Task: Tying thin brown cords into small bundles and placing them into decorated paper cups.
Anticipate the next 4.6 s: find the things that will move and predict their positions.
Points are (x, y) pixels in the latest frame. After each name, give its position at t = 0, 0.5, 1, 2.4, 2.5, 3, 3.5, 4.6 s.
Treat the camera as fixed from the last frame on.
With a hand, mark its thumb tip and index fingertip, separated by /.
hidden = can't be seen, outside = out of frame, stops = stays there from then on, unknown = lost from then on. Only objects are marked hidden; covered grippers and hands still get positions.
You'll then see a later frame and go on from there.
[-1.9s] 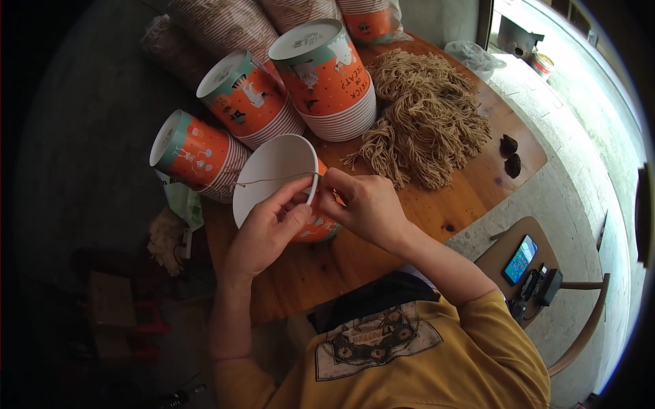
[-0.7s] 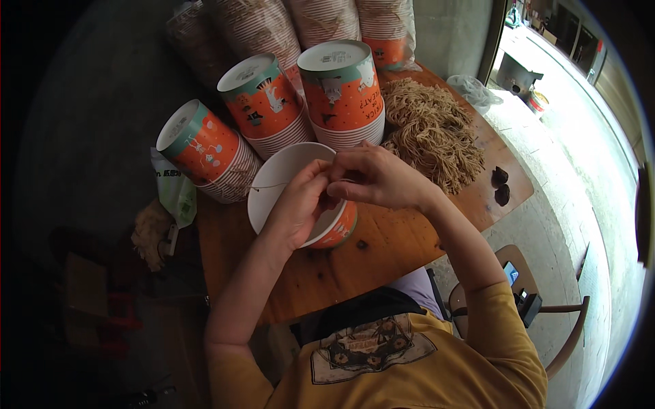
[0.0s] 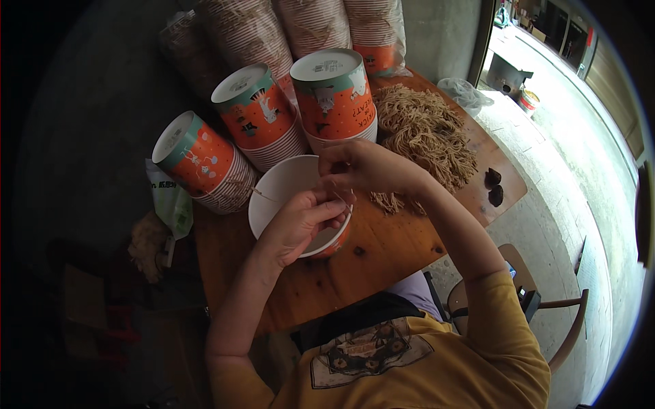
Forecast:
orange Halloween paper cup: (299, 204) (298, 203) (303, 203) (318, 196) (317, 195) (312, 197) (309, 191) (310, 190)
thin brown cord: (274, 200) (268, 206) (272, 203) hidden hidden (313, 178) (315, 174) (323, 177)
left hand: (342, 200)/(351, 198) (340, 193)/(349, 193) (338, 193)/(347, 190) (346, 223)/(351, 197) (348, 224)/(353, 195) (349, 231)/(352, 196) (338, 223)/(346, 180) (339, 222)/(337, 215)
right hand: (326, 186)/(332, 179) (354, 201)/(357, 189) (342, 211)/(353, 207) (360, 221)/(364, 212) (364, 224)/(373, 213) (364, 223)/(366, 214) (352, 225)/(358, 216) (351, 221)/(356, 214)

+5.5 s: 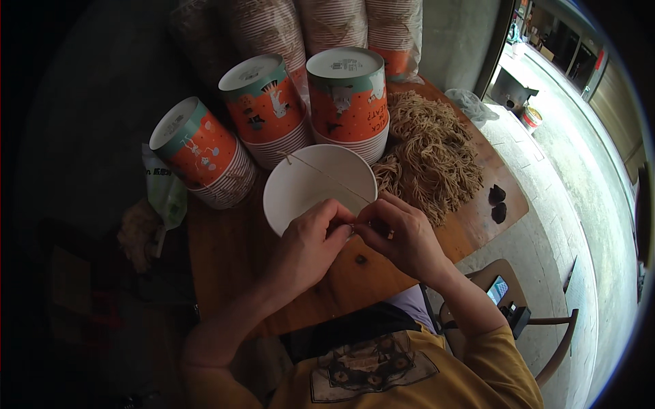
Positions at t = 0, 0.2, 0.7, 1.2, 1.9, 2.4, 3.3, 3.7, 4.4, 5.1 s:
thin brown cord: (335, 181) (334, 181) (334, 178) (325, 173) (336, 178) (322, 175) (323, 172) (328, 174) (337, 175) (341, 178)
left hand: (347, 229)/(347, 219) (350, 228)/(347, 219) (350, 224)/(354, 202) (351, 223)/(356, 197) (356, 222)/(354, 200) (356, 223)/(358, 196) (353, 217)/(357, 189) (353, 218)/(357, 195) (352, 218)/(358, 194) (351, 236)/(353, 215)
right hand: (362, 230)/(367, 223) (362, 231)/(366, 224) (364, 229)/(368, 221) (368, 226)/(370, 217) (364, 231)/(368, 222) (370, 213)/(367, 214) (364, 234)/(368, 212) (373, 223)/(373, 216) (368, 231)/(370, 214) (373, 234)/(378, 221)

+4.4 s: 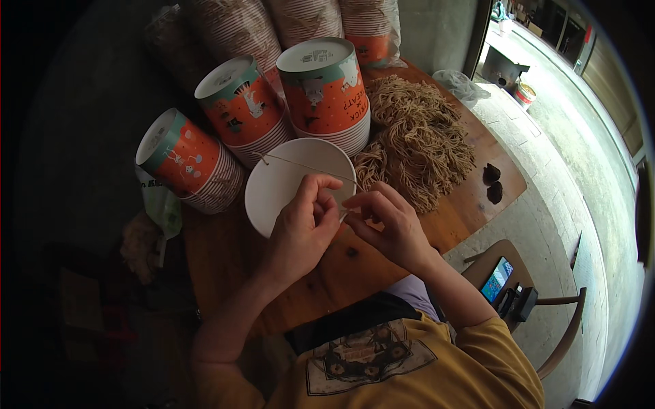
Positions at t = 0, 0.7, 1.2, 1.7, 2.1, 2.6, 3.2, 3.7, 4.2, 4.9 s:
orange Halloween paper cup: (300, 189) (306, 187) (306, 191) (219, 215) (161, 134) (180, 148) (176, 155) stops
orange Halloween paper cup: (238, 101) (238, 101) (238, 101) (238, 101) (238, 101) (240, 99) (186, 52) (259, 200) (263, 210) (264, 210)
thin brown cord: (315, 170) (319, 172) (349, 231) hidden hidden hidden hidden hidden hidden hidden
left hand: (335, 212)/(338, 186) (335, 230)/(333, 209) (326, 242)/(329, 226) (158, 165)/(172, 155) (108, 174)/(113, 147) (184, 173)/(142, 160) (171, 182)/(135, 174) (252, 243)/(244, 221) (279, 259)/(276, 247) (263, 261)/(256, 235)
right hand: (353, 223)/(352, 206) (357, 226)/(360, 212) (361, 241)/(362, 228) (268, 256)/(240, 165) (175, 104)/(185, 96) (231, 102)/(229, 71) (187, 59)/(191, 27) (341, 233)/(335, 210) (384, 159)/(383, 155) (373, 185)/(368, 178)

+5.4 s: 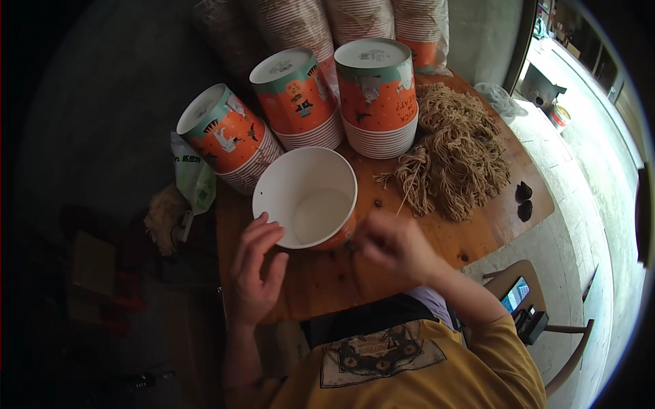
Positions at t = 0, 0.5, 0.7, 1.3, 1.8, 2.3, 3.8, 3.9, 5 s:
orange Halloween paper cup: (306, 198) (306, 198) (306, 198) (306, 198) (308, 197) (330, 212) (323, 210) (325, 210) (330, 209)
thin brown cord: (401, 206) (418, 227) (366, 255) (436, 240) (441, 239) (431, 239) (424, 235) (424, 235) (354, 214)
left hand: (280, 255)/(281, 233) (356, 272)/(354, 249) (349, 270)/(347, 263) (348, 265)/(361, 254) (329, 225)/(328, 204) (306, 226)/(308, 206) (310, 217)/(320, 208) (313, 215)/(323, 208) (346, 220)/(354, 203)
right hand: (362, 249)/(364, 243) (375, 258)/(375, 252) (387, 251)/(390, 246) (369, 263)/(367, 260) (377, 240)/(382, 242) (353, 234)/(359, 231) (351, 224)/(356, 221) (352, 221)/(356, 217) (360, 218)/(368, 214)

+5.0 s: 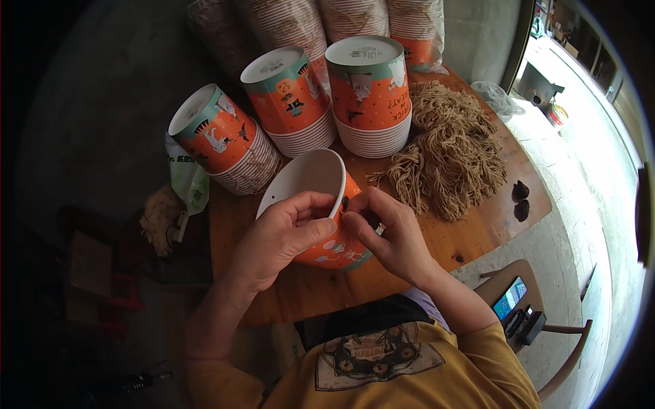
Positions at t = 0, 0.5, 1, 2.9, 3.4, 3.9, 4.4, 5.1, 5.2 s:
orange Halloween paper cup: (315, 210) (328, 210) (334, 202) stops
thin brown cord: (342, 215) (357, 218) (373, 222) (395, 203) (395, 209) (392, 220) (391, 228) (388, 222) (388, 221)
left hand: (333, 221)/(342, 204) (363, 219)/(373, 219) (361, 211)/(360, 211) (390, 209)/(398, 214) (387, 218)/(398, 213) (386, 225)/(387, 210) (387, 234)/(390, 215) (384, 230)/(412, 221) (382, 232)/(415, 231)
right hand: (349, 219)/(357, 215) (378, 227)/(391, 223) (398, 228)/(399, 220) (399, 222)/(414, 215) (385, 244)/(396, 233) (402, 220)/(405, 213) (406, 229)/(404, 220) (393, 234)/(404, 222) (392, 234)/(402, 220)

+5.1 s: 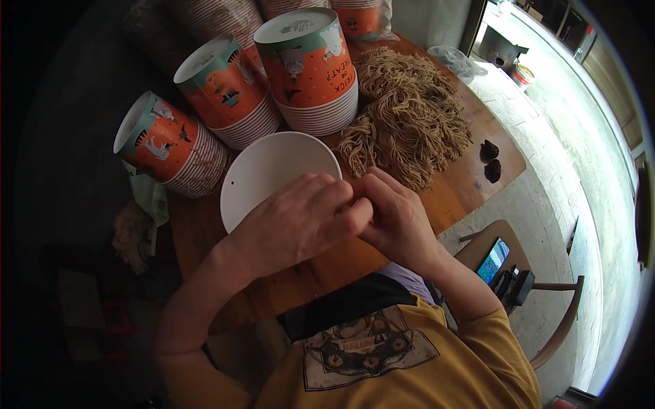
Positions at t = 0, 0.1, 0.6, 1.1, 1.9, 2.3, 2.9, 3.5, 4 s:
left hand: (336, 214)/(362, 200) (334, 215)/(368, 211) (319, 197)/(341, 174) (325, 205)/(328, 190) (326, 204)/(323, 187) (326, 203)/(324, 195) (323, 199)/(330, 202) (322, 207)/(320, 197) (321, 200)/(318, 193)
right hand: (347, 216)/(357, 202) (345, 216)/(354, 199) (344, 206)/(350, 196) (341, 207)/(348, 198) (339, 210)/(346, 205) (335, 213)/(344, 205) (339, 203)/(344, 195) (337, 203)/(343, 196) (333, 206)/(339, 199)

